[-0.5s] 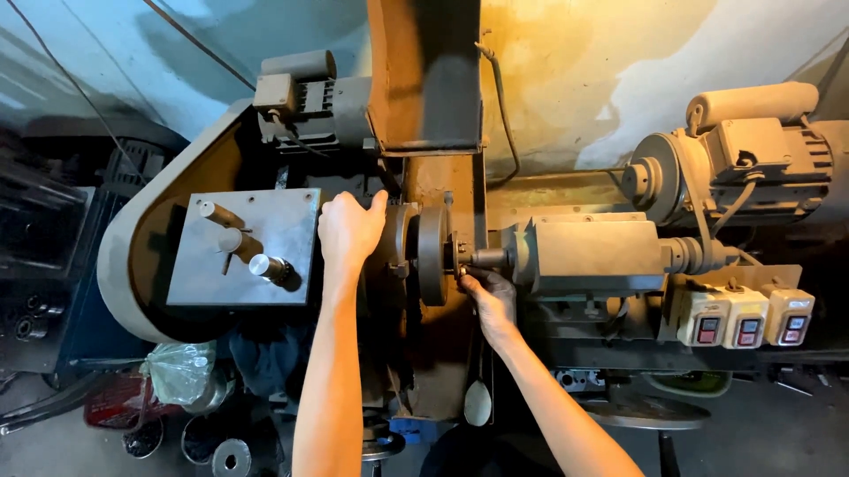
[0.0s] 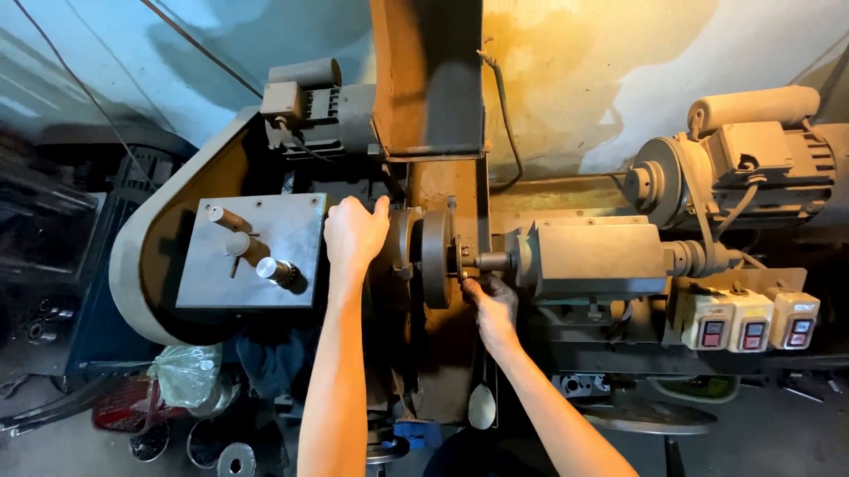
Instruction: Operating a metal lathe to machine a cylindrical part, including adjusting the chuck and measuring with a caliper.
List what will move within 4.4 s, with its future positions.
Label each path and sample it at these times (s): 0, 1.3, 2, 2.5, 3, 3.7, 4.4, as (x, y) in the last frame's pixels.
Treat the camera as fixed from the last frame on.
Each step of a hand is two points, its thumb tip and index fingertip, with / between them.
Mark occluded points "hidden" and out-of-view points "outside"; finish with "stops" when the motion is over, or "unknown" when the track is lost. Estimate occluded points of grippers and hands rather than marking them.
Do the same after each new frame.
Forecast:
round metal lathe chuck: (409, 253) (396, 256) (378, 260) (393, 257) (387, 260) (402, 255) (402, 255)
curved hinged metal chuck guard: (427, 72) (427, 72) (427, 72) (427, 72) (427, 72) (427, 72) (408, 9)
small metal wrench: (466, 281) (463, 285) (469, 277) (462, 282) (475, 323) (451, 341) hidden
left hand: (382, 203)/(359, 216) (375, 241)/(351, 231) (368, 276)/(335, 259) (369, 230)/(346, 222) (369, 226)/(348, 221) (375, 313)/(350, 301) outside
right hand: (464, 278)/(470, 282) (462, 286)/(465, 284) (469, 279)/(472, 273) (458, 281)/(462, 275) (472, 295)/(477, 292) (555, 253)/(549, 247) (558, 236)/(561, 229)

